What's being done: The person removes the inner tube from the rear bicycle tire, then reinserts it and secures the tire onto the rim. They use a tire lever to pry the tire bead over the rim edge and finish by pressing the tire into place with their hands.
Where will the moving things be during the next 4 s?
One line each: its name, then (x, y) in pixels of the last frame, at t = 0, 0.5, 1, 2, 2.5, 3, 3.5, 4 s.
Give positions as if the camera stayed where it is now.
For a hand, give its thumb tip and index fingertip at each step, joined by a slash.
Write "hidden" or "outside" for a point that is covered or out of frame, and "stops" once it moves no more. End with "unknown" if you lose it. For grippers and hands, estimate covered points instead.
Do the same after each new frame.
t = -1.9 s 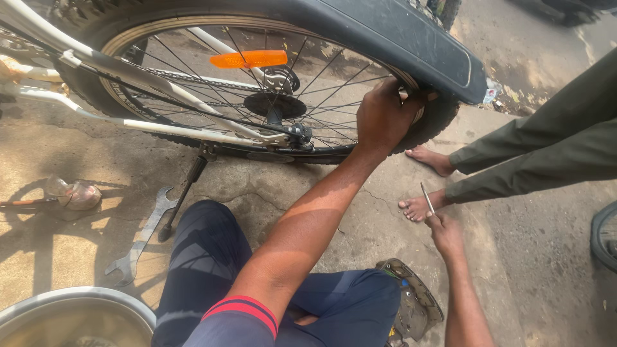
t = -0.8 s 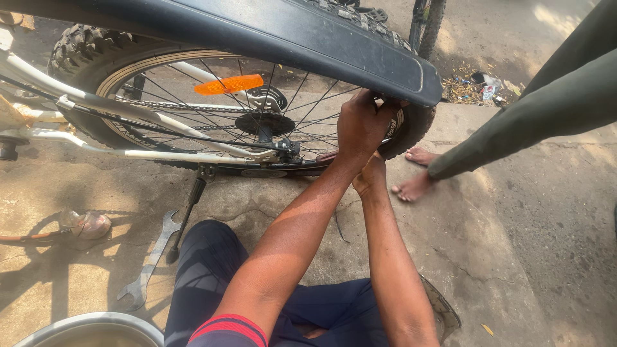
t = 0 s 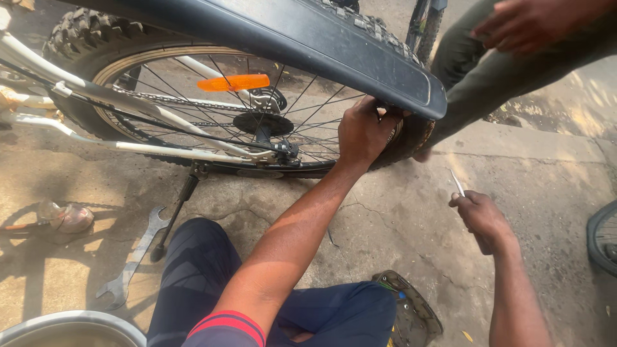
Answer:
screwdriver with dark red handle: (471, 214) (425, 200) (381, 186) (411, 166) (394, 166) (452, 221) hidden hidden
rear bicycle wheel with knobby tire: (243, 101) (248, 104) (247, 102) (249, 105) (260, 107) (253, 107) stops
left hand: (405, 108)/(394, 103) (404, 108)/(392, 102) (409, 108)/(389, 106) (408, 108)/(395, 107) (405, 113)/(398, 105) (403, 116)/(398, 111) (389, 122)/(393, 120) (390, 124)/(390, 120)
right hand: (446, 197)/(445, 206) (363, 159)/(359, 153) (381, 161)/(376, 170) (408, 175)/(411, 176) (377, 175)/(374, 170) (446, 237)/(442, 230) (318, 183)/(311, 178) (318, 168)/(309, 162)

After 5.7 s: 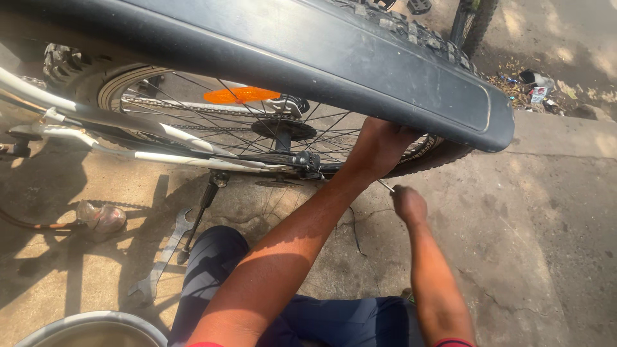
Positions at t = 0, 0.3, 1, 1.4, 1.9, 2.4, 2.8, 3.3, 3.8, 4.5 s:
screwdriver with dark red handle: (392, 190) (388, 204) (393, 231) (383, 207) (390, 205) (423, 215) (440, 181) (408, 195) (482, 231) (505, 215)
left hand: (423, 124)/(424, 114) (421, 125)/(421, 116) (419, 124)/(420, 132) (420, 125)/(419, 134) (418, 123)/(417, 126) (419, 125)/(422, 122) (421, 122)/(425, 114) (424, 122)/(425, 115) (392, 102)/(388, 108) (425, 167)/(409, 138)
right hand: (387, 191)/(386, 191) (385, 219)/(381, 216) (373, 220)/(369, 211) (366, 183)/(357, 179) (373, 179)/(363, 175) (399, 208)/(400, 197) (438, 171)/(433, 170) (398, 191)/(400, 185) (461, 194)/(456, 187) (478, 187)/(479, 182)

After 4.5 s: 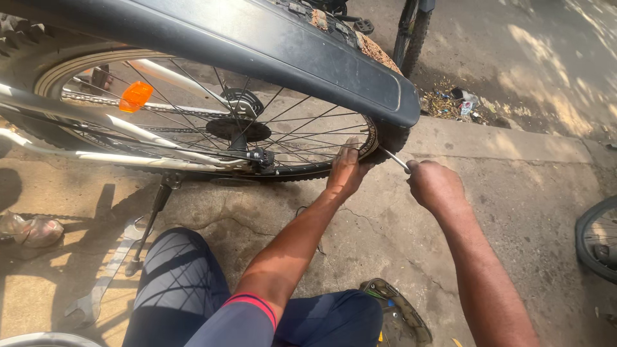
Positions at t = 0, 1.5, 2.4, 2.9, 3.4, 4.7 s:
screwdriver with dark red handle: (405, 167) (396, 180) (347, 206) (264, 264) stops
left hand: (371, 166)/(355, 141) (340, 133)/(338, 110) (372, 110)/(349, 111) (370, 111)/(345, 111) (366, 105)/(342, 98) (358, 114)/(352, 108)
right hand: (413, 180)/(414, 176) (384, 195)/(394, 194) (342, 216)/(339, 219) (360, 167)/(347, 160) (384, 129)/(346, 109) (387, 138)/(399, 119)

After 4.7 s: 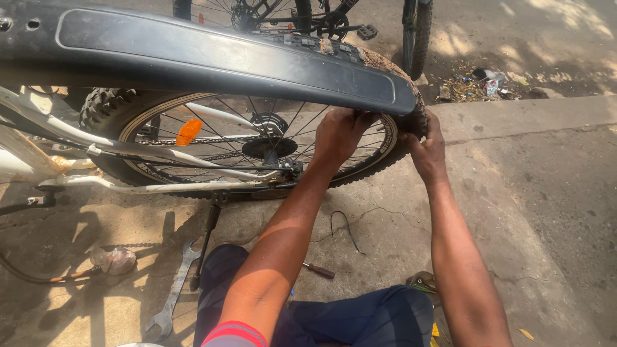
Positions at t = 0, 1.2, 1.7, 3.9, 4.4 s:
rear bicycle wheel with knobby tire: (258, 132) (254, 133) (254, 137) (268, 119) (265, 128)
left hand: (377, 113)/(371, 109) (374, 115)/(364, 111) (347, 132)/(342, 138) (356, 146)/(340, 114) (371, 263)/(370, 256)
right hand: (409, 131)/(418, 112) (426, 143)/(426, 131) (384, 247)/(403, 228) (358, 212)/(351, 210) (386, 276)/(373, 261)

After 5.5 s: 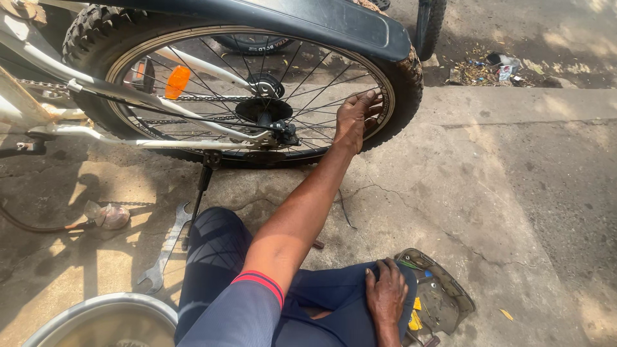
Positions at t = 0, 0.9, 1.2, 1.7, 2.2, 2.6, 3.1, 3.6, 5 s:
rear bicycle wheel with knobby tire: (251, 93) (250, 93) (251, 92) (253, 95) (273, 90) (273, 92) (252, 92) (251, 92) (262, 92)
left hand: (374, 88)/(376, 92) (371, 103)/(374, 86) (366, 100)/(371, 85) (392, 118)/(378, 94) (422, 80)/(377, 90) (433, 64)/(375, 82) (396, 82)/(386, 83) (373, 81)/(374, 77) (350, 67)/(373, 73)

